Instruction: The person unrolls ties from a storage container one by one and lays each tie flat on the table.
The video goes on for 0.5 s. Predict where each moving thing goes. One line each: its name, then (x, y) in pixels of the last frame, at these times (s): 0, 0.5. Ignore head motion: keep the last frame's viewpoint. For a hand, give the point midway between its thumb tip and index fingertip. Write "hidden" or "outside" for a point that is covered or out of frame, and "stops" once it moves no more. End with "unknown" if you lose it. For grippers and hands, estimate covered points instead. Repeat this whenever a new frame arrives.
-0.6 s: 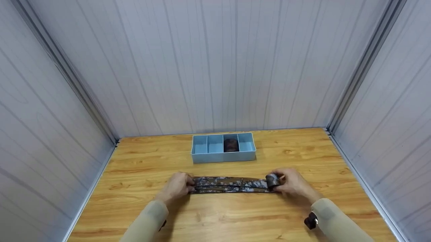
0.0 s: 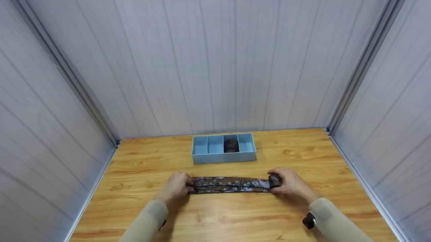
right hand: (268, 180) (276, 181)

